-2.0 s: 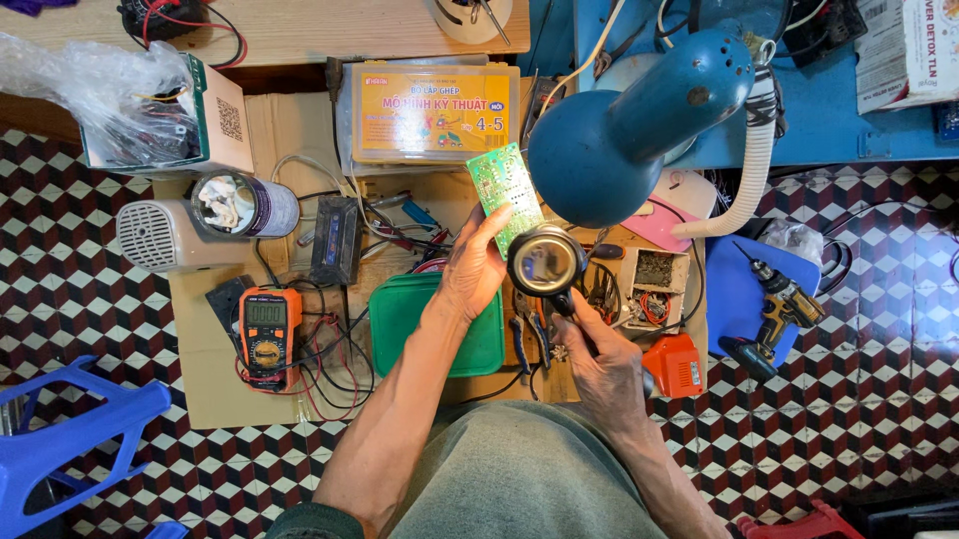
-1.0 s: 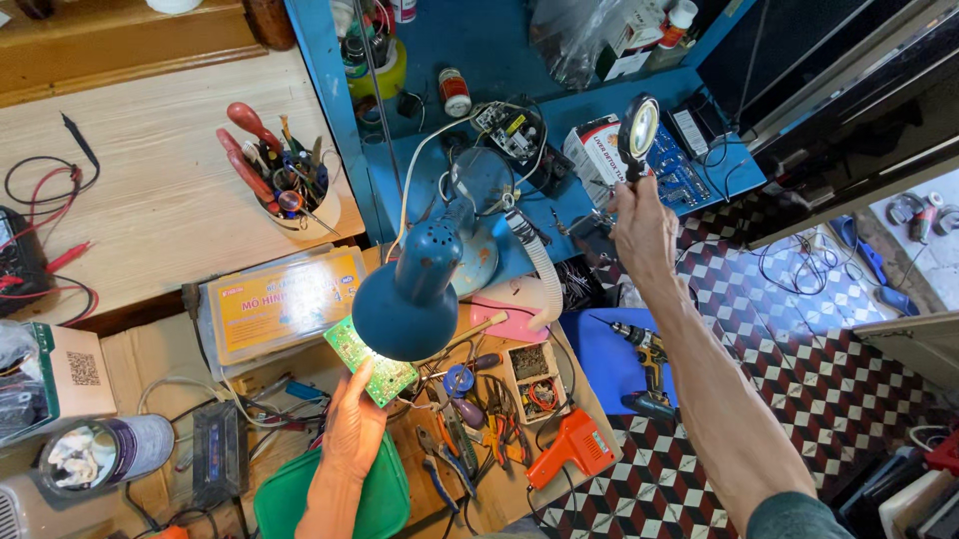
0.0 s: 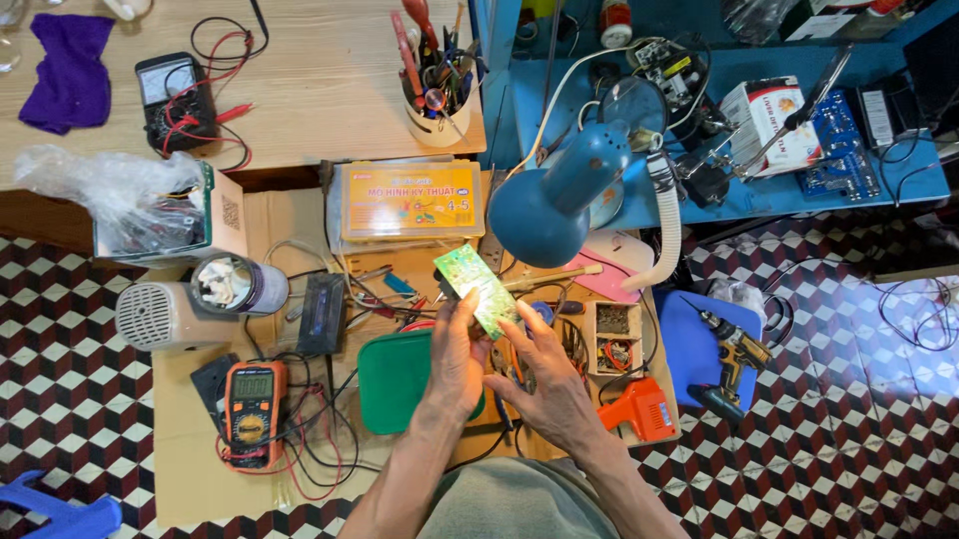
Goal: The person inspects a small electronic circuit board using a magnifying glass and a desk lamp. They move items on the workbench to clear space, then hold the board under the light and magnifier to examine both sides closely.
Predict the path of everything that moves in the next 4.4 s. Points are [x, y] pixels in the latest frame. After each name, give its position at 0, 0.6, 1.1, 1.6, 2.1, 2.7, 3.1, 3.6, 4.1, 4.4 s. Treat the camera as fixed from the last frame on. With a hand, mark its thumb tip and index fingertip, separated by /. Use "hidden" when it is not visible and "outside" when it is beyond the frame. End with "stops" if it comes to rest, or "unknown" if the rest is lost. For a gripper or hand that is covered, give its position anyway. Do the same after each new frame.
small circuit board: [475, 287] [500, 319] [468, 323] [436, 339] [437, 343] [441, 342] [447, 338] [450, 337] [454, 342] [451, 346]
left hand: [469, 296]/[470, 286] [484, 352]/[490, 329] [422, 325]/[412, 305] [394, 335]/[396, 328] [395, 346]/[396, 335] [403, 347]/[395, 334] [422, 338]/[407, 328] [426, 338]/[409, 327] [440, 346]/[420, 331] [431, 349]/[415, 334]
right hand: [497, 377]/[506, 323] [549, 345]/[538, 320] [507, 288]/[481, 309] [482, 324]/[472, 314] [491, 320]/[481, 323] [485, 329]/[478, 328] [481, 321]/[474, 324] stops

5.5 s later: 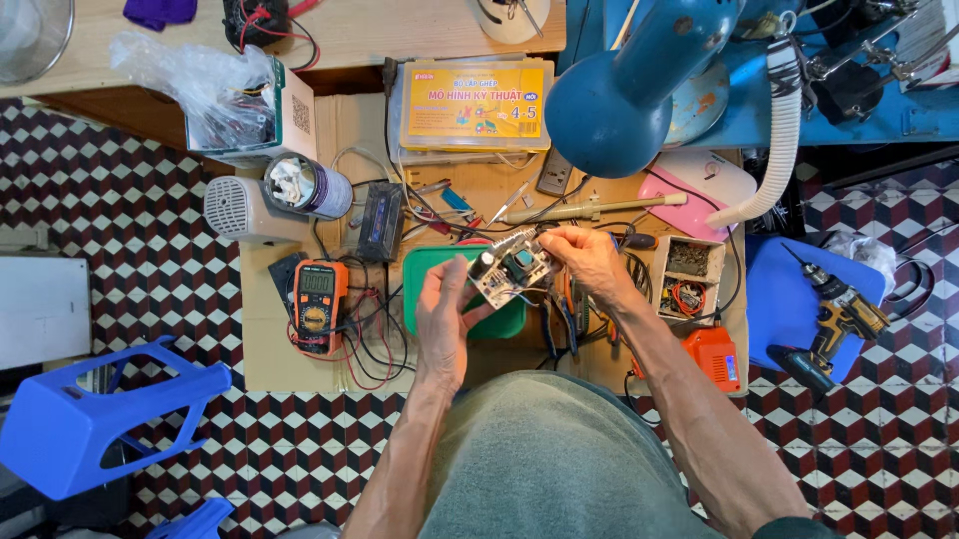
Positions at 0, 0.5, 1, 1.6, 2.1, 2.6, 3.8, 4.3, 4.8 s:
small circuit board: [511, 268] [537, 253] [536, 252] [534, 254] [533, 260] [512, 254] [520, 229] [553, 212] [562, 221]
left hand: [456, 264]/[467, 263] [508, 233]/[536, 238] [514, 232]/[533, 226] [512, 237]/[526, 226] [515, 238]/[537, 236] [488, 231]/[516, 224] [491, 173]/[537, 166] [525, 199]/[567, 194] [533, 208]/[572, 203]
right hand: [543, 236]/[534, 245] [535, 196]/[531, 203] [541, 193]/[544, 186] [540, 198]/[543, 186] [583, 193]/[583, 182] [691, 268]/[701, 240] outside outside unknown

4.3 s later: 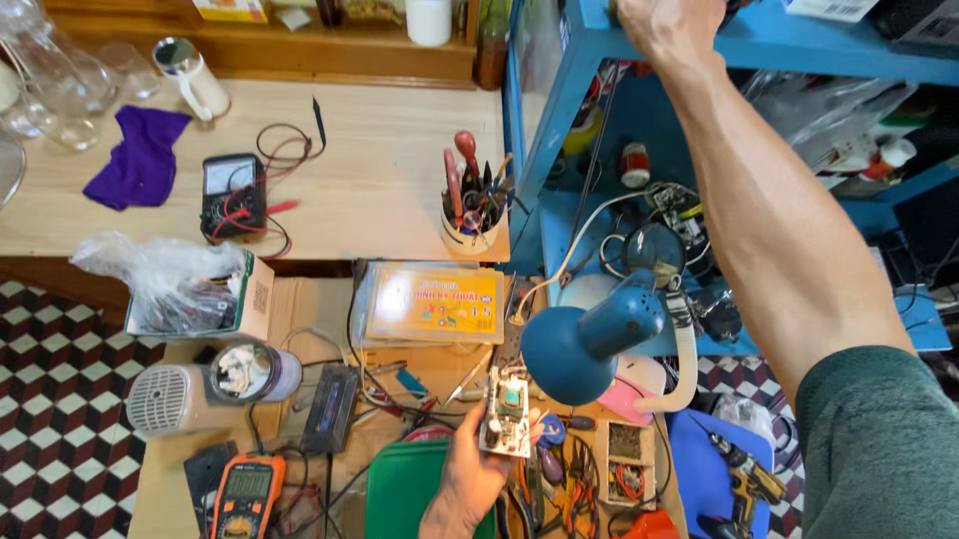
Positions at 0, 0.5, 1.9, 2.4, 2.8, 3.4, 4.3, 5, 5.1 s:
small circuit board: [508, 409] [515, 415] [498, 427] [493, 428] [487, 447] [491, 441] [489, 438] [486, 446] [487, 446]
magnifying glass with clip stand: hidden hidden [603, 419] [541, 411] [511, 413] [511, 410] [515, 400] [504, 407] [504, 408]
left hand: [483, 396]/[519, 392] [489, 403]/[522, 397] [477, 412]/[511, 407] [477, 411]/[505, 408] stops

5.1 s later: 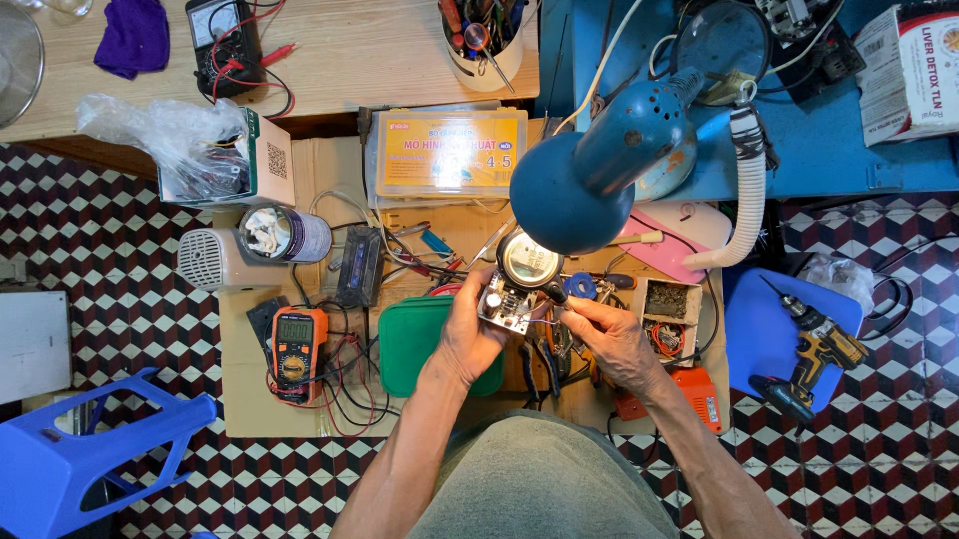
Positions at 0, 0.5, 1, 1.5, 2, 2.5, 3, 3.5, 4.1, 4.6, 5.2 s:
magnifying glass with clip stand: [530, 260] [532, 260] [531, 259] [528, 260] [524, 260] [521, 260] [517, 261] [515, 261] stops

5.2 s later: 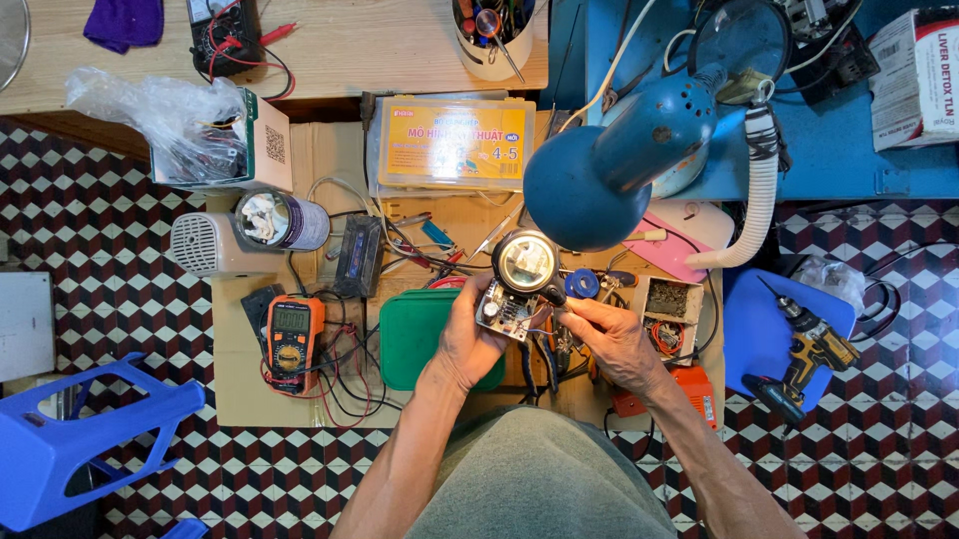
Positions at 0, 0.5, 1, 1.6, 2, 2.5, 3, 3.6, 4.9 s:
small circuit board: [508, 304] [502, 295] [509, 295] [496, 307] [489, 331] [479, 350] [474, 360] [469, 352] [482, 347]
magnifying glass with clip stand: [526, 265] [590, 325] outside outside outside stops
left hand: [490, 268]/[521, 264] [482, 277]/[513, 272] [479, 282]/[520, 277] [467, 296]/[507, 286] [462, 319]/[503, 310] [454, 345]/[487, 320] [445, 347]/[490, 337] [451, 351]/[475, 327] [477, 356]/[478, 310]
right hand: [566, 321]/[557, 305] [597, 359]/[584, 365] outside/[953, 174] [926, 87]/[922, 78] [588, 326]/[573, 319] [526, 334]/[519, 319] [523, 325]/[515, 300] [505, 332]/[503, 324] [504, 308]/[502, 309]

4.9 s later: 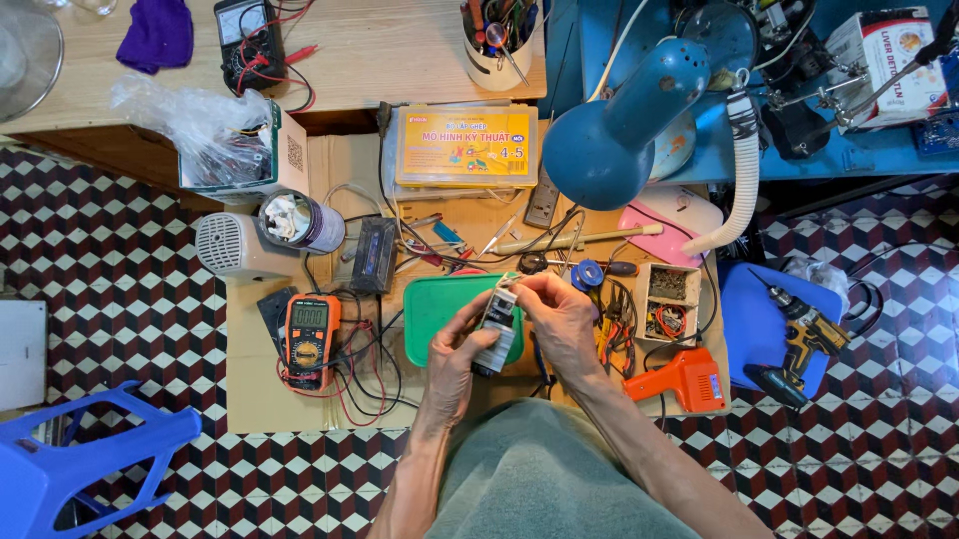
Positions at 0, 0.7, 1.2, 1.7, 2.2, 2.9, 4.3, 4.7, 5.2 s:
small circuit board: [498, 326] [504, 316] [502, 317] [479, 337] stops
left hand: [495, 332]/[493, 293] [503, 339]/[490, 285] [498, 342]/[495, 286] [454, 291]/[498, 301] [464, 289]/[501, 300] [469, 295]/[486, 290] [461, 294]/[482, 290] stops
right hand: [516, 290]/[514, 292] [511, 311]/[509, 297] [515, 313]/[506, 298] [506, 295]/[494, 296] [501, 301]/[500, 293] [506, 291]/[500, 289] [496, 300]/[501, 295] [533, 282]/[523, 283] [570, 278]/[570, 273]

